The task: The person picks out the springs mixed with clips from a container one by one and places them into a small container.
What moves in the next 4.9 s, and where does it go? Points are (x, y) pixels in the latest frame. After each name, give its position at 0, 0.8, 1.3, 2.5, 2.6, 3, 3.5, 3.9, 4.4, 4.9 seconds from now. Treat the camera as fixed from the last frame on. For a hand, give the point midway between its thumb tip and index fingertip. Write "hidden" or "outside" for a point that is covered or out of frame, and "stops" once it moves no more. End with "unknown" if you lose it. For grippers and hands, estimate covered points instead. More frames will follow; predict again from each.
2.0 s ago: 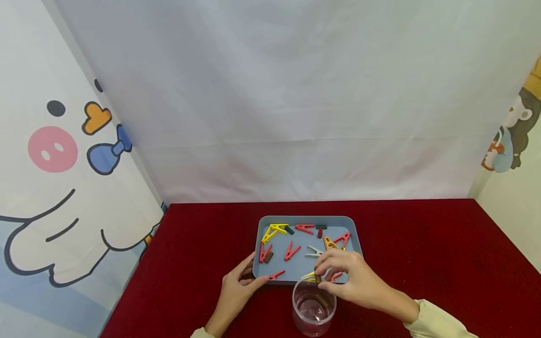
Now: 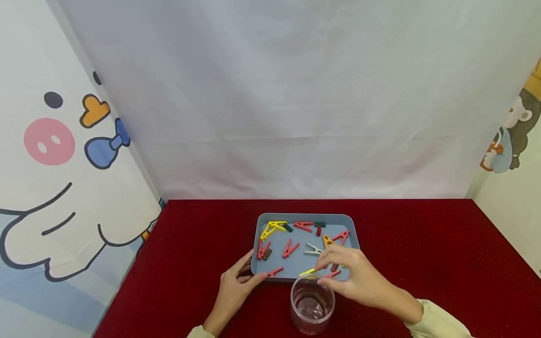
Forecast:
right hand: (310, 271) (311, 256) (313, 249) (315, 235) (315, 234) (316, 229) (315, 226) stops

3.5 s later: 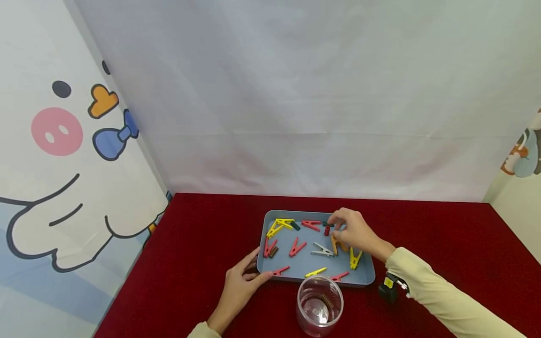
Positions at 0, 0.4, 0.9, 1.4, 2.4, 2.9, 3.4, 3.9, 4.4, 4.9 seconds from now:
red spring: (327, 231) (327, 231) (327, 231) (327, 231) (331, 233) (333, 236) (333, 239) (333, 242) (335, 246) (335, 251)
right hand: (323, 226) (321, 226) (320, 227) (319, 227) (326, 229) (328, 232) (328, 235) (329, 238) (330, 241) (331, 245)

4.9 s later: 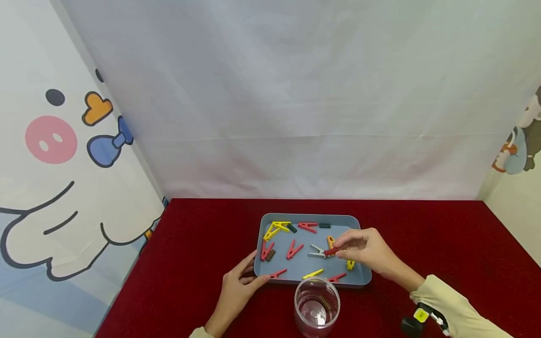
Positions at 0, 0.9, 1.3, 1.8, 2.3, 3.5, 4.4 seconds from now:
red spring: (330, 252) (331, 260) (330, 265) (328, 272) (327, 280) (319, 294) hidden
right hand: (327, 246) (329, 254) (328, 257) (326, 264) (323, 271) (313, 286) (304, 270)

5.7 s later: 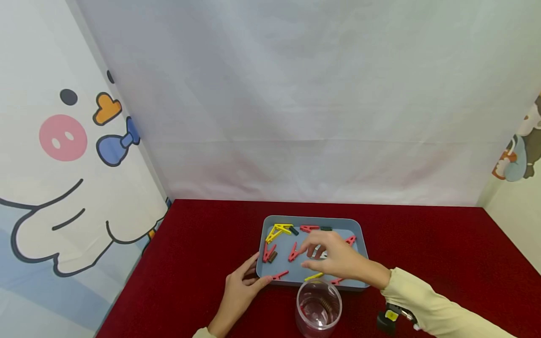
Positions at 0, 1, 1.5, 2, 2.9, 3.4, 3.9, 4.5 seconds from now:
right hand: (295, 254) (290, 251) (285, 251) (281, 250) (270, 252) stops

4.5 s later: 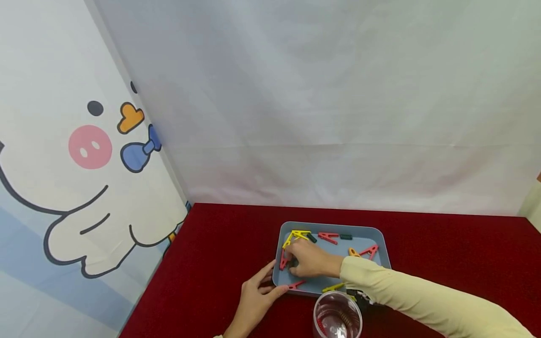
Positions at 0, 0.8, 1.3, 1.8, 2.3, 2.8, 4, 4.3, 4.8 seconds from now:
brown spring: (292, 263) (298, 265) (304, 266) (309, 268) (316, 270) (319, 270) (329, 274) (331, 274) (333, 276)
right hand: (285, 260) (293, 262) (300, 262) (306, 264) (310, 265) (313, 265) (321, 266) (323, 266) (327, 267)

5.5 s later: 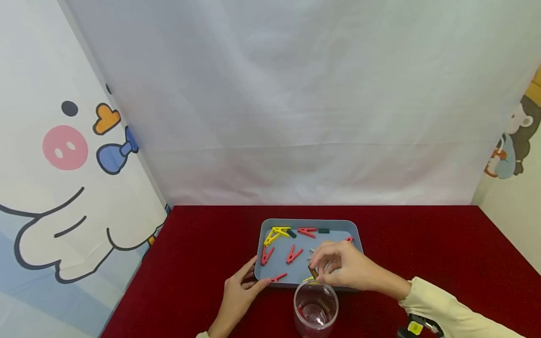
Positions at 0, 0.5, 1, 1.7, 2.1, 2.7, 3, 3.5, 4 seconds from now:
brown spring: (313, 272) (323, 268) (327, 276) (318, 290) stops
right hand: (309, 269) (313, 268) (314, 275) (315, 282) (313, 278) (313, 265) (312, 259) (311, 252) (312, 248)

